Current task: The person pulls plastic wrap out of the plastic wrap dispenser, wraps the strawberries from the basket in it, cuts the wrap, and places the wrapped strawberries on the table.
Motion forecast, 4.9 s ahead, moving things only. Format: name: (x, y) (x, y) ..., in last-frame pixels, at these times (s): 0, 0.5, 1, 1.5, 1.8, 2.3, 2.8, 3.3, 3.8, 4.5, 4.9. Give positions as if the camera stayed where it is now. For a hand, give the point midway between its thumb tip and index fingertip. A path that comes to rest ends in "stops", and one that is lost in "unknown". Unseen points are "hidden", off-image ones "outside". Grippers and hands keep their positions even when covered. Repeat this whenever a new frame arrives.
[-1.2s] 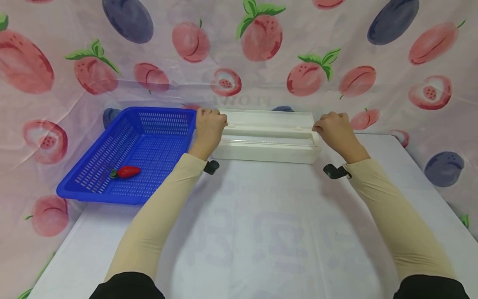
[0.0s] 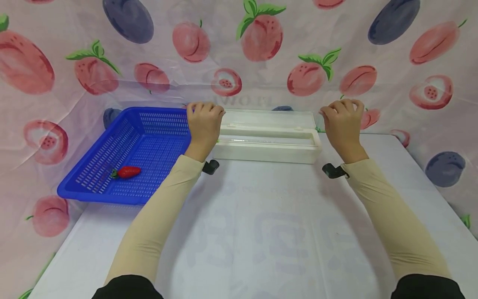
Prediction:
clear plastic wrap sheet: (270, 126) (271, 124) (272, 122) (273, 124) (273, 131) (271, 162) (266, 178) (267, 181) stops
left hand: (224, 109) (223, 105) (221, 102) (219, 106) (217, 121) (218, 186) (218, 207) (223, 210) (229, 203) (228, 195) (182, 151)
right hand: (323, 109) (328, 104) (333, 100) (339, 100) (341, 114) (329, 185) (316, 209) (311, 211) (311, 203) (319, 142) (316, 135)

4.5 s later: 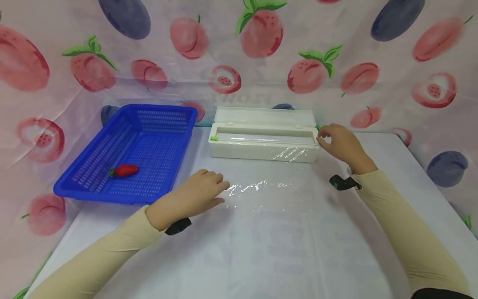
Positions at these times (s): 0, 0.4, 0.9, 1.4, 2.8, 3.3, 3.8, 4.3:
red strawberry with green leaves: (125, 171) (125, 171) (125, 171) (125, 171) (138, 165) (152, 160) (151, 151) (154, 137)
left hand: (226, 195) (179, 150) (142, 151) (129, 165) (140, 167) (154, 163) (154, 154) (158, 139)

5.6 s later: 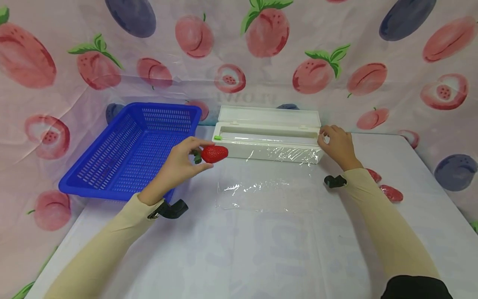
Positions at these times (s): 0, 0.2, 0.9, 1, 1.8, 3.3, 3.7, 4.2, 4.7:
red strawberry with green leaves: (213, 154) (226, 161) (258, 173) (262, 176) (267, 193) stops
left hand: (213, 155) (228, 163) (259, 175) (263, 178) (267, 194) (270, 194) (270, 193) (264, 191) (252, 209)
right hand: (323, 135) (322, 135) (323, 133) (317, 137) (277, 195) (281, 195) (281, 195) (285, 196) (290, 208)

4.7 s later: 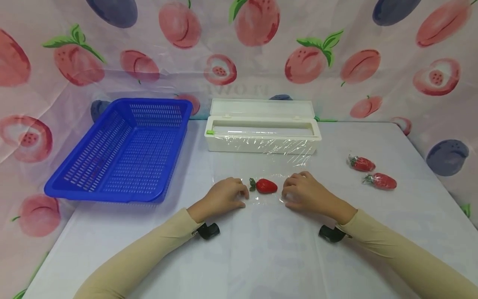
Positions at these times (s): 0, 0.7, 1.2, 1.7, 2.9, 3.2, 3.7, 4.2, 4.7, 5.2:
red strawberry with green leaves: (265, 186) (265, 186) (265, 186) (265, 186) (266, 181) (266, 180) (266, 178) stops
clear plastic wrap sheet: (263, 172) (263, 171) (263, 169) (263, 167) (264, 164) (265, 164) (265, 163) (264, 162) stops
left hand: (247, 203) (248, 199) (249, 194) (245, 181) (265, 178) (265, 180) (265, 177) (266, 173) (263, 174) (259, 168)
right hand: (286, 201) (282, 200) (274, 196) (278, 185) (277, 179) (279, 177) (291, 172) (276, 175) (269, 175) (272, 176)

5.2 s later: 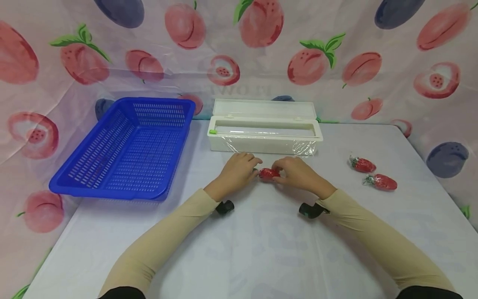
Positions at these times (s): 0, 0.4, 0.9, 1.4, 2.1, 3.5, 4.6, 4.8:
red strawberry with green leaves: (267, 174) (269, 175) (267, 174) (268, 172) (269, 170) (270, 164) stops
right hand: (274, 176) (275, 177) (274, 176) (274, 172) (274, 172) (275, 165) stops

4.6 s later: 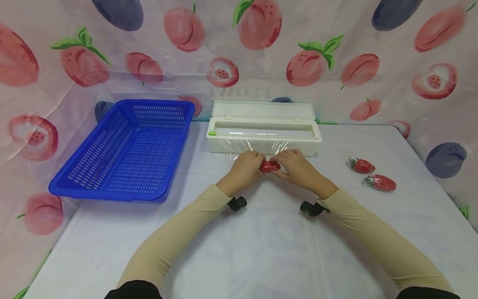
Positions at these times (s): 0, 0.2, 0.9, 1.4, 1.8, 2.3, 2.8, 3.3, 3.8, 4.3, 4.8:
red strawberry with green leaves: (269, 166) (269, 166) (270, 160) (270, 156) stops
left hand: (264, 167) (265, 167) (268, 160) (268, 155) stops
right hand: (273, 169) (273, 168) (273, 160) (272, 157) (273, 155) (275, 154) (275, 154) (275, 153) (276, 153) (285, 155) (287, 154)

